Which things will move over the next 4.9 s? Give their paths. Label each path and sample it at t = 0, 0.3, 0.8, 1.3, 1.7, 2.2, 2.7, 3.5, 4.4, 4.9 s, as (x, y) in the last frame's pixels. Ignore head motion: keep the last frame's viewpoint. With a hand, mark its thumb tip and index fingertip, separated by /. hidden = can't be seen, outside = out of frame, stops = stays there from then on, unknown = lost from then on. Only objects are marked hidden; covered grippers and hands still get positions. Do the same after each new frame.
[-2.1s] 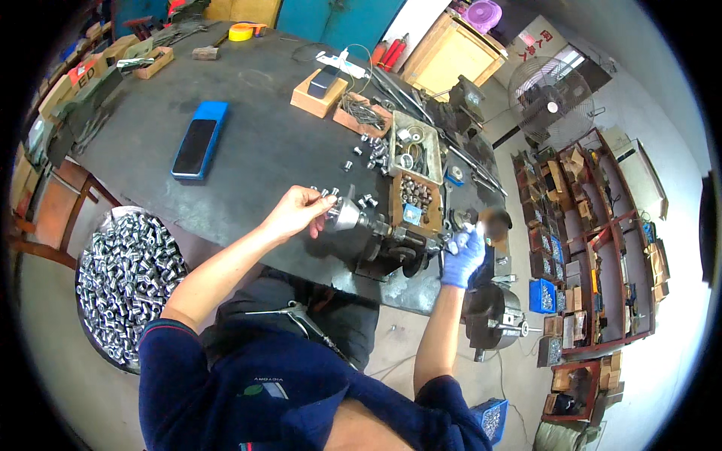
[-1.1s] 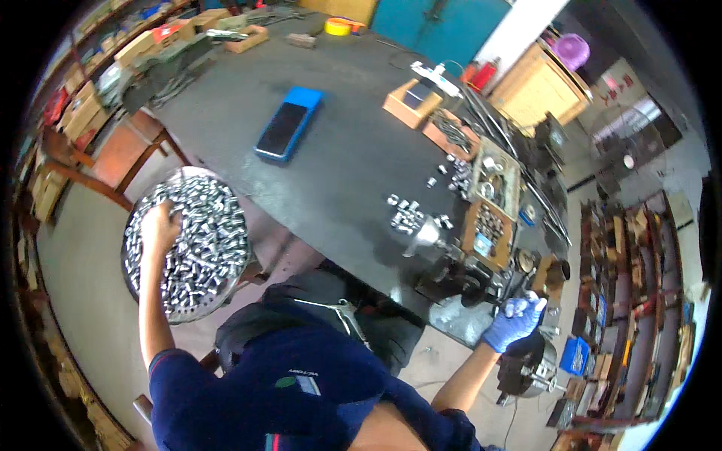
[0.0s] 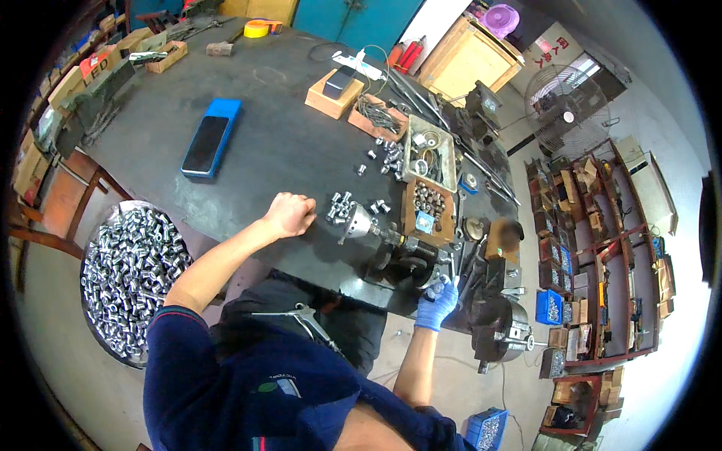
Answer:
hand crank with white handle: (440, 282) (443, 282) (448, 285) (452, 285) (474, 259) (445, 256) (457, 287) (476, 262) (472, 239) (451, 287)
small chrome fitting: hidden (334, 207) (348, 217) stops
left hand: (309, 217)/(306, 213) (332, 207)/(336, 198) (346, 216)/(350, 211) (345, 217)/(346, 220) (341, 227)/(348, 215) (348, 217)/(348, 213) (347, 219)/(346, 220) (352, 208)/(348, 220) (351, 208)/(342, 221) (351, 204)/(341, 229)
right hand: (460, 279)/(446, 279) (464, 277)/(448, 277) (469, 279)/(454, 280) (474, 278)/(456, 278) (502, 252)/(482, 252) (454, 246)/(447, 248) (481, 280)/(462, 283) (500, 254)/(487, 257) (492, 227)/(483, 229) (471, 280)/(456, 285)

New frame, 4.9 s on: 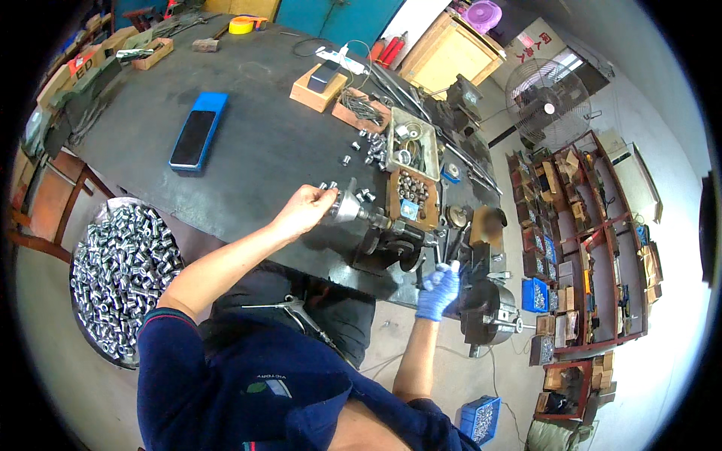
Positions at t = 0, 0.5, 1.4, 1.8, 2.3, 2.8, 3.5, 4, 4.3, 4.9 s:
hand crank with white handle: (439, 272) (455, 231) (428, 264) (427, 266) (426, 268) (427, 269) (453, 231) (432, 241) (454, 225) (431, 235)
small chrome fitting: hidden hidden hidden hidden hidden (335, 205) (334, 203) (337, 204) (337, 204) (321, 200)
left hand: (339, 190)/(330, 215) (336, 191)/(328, 212) (105, 254)/(95, 249) (296, 214)/(296, 203) (313, 210)/(317, 201) (331, 201)/(333, 198) (331, 212)/(337, 199) (334, 209)/(338, 200) (338, 198)/(336, 204) (322, 188)/(323, 193)
right hand: (458, 264)/(444, 269) (478, 222)/(467, 225) (443, 258)/(433, 254) (447, 258)/(435, 262) (446, 261)/(433, 263) (448, 261)/(435, 264) (483, 219)/(467, 221) (438, 230)/(428, 230) (473, 216)/(467, 215) (441, 222)/(434, 227)

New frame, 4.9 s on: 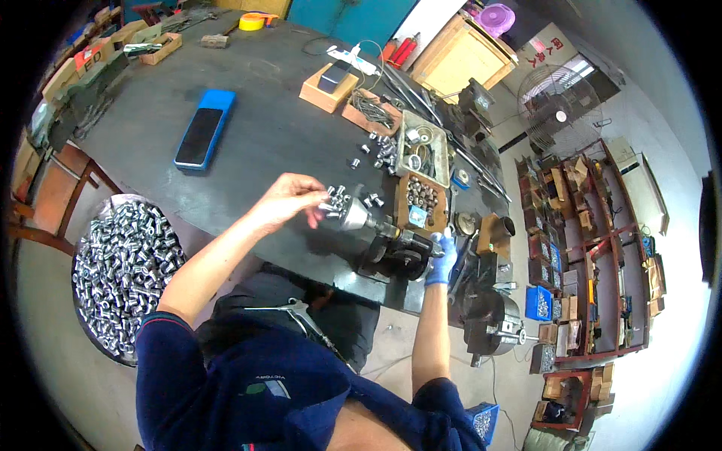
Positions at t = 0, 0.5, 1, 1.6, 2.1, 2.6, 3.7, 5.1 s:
hand crank with white handle: (437, 242) (452, 282) (432, 268) (435, 263) (449, 282) (442, 237) (444, 281) (430, 273)
left hand: (326, 195)/(327, 199) (125, 245)/(118, 241) (323, 220)/(326, 211) (336, 215)/(342, 206) (336, 218)/(345, 207) (336, 215)/(340, 206) (335, 211)/(336, 204) (328, 208)/(328, 198)
right hand: (447, 229)/(439, 235) (475, 279)/(456, 276) (450, 263)/(436, 255) (447, 258)/(437, 246) (473, 276)/(455, 275) (460, 230)/(444, 230) (468, 271)/(450, 272) (449, 267)/(436, 267)

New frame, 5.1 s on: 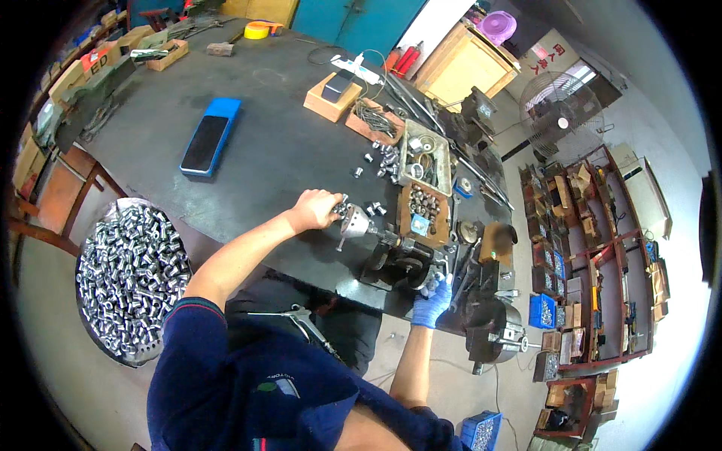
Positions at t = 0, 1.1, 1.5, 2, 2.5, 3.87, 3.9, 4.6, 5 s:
hand crank with white handle: (434, 282) (435, 286) (436, 287) (447, 290) (459, 272) (473, 254) (472, 250) (469, 248) (455, 286)
small chrome fitting: hidden (326, 221) (345, 217) (344, 218) (323, 214) (328, 204) (327, 207) (348, 217) (343, 219)
left hand: (335, 216)/(335, 206) (329, 226)/(325, 221) (341, 216)/(345, 213) (343, 216)/(347, 216) (317, 223)/(325, 210) (326, 202)/(321, 208) (326, 202)/(321, 208) (352, 208)/(341, 218) (348, 202)/(337, 230)
right hand: (453, 276)/(440, 276) (457, 283)/(443, 281) (456, 281)/(443, 280) (466, 284)/(451, 285) (472, 269)/(459, 270) (480, 252)/(467, 251) (482, 246)/(469, 245) (491, 239)/(478, 240) (478, 281)/(462, 282)

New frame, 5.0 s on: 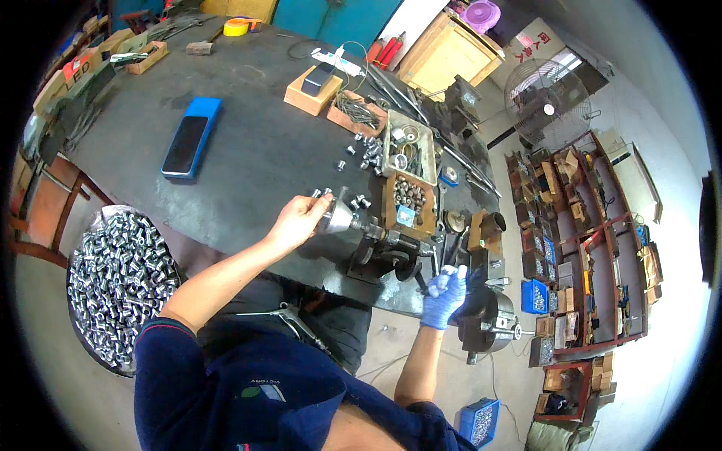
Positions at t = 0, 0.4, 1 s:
hand crank with white handle: (443, 276) (432, 232) (435, 282)
left hand: (330, 196)/(320, 225) (328, 191)/(318, 221) (324, 198)/(324, 209)
right hand: (467, 270)/(451, 272) (445, 222)/(437, 226) (457, 278)/(442, 278)

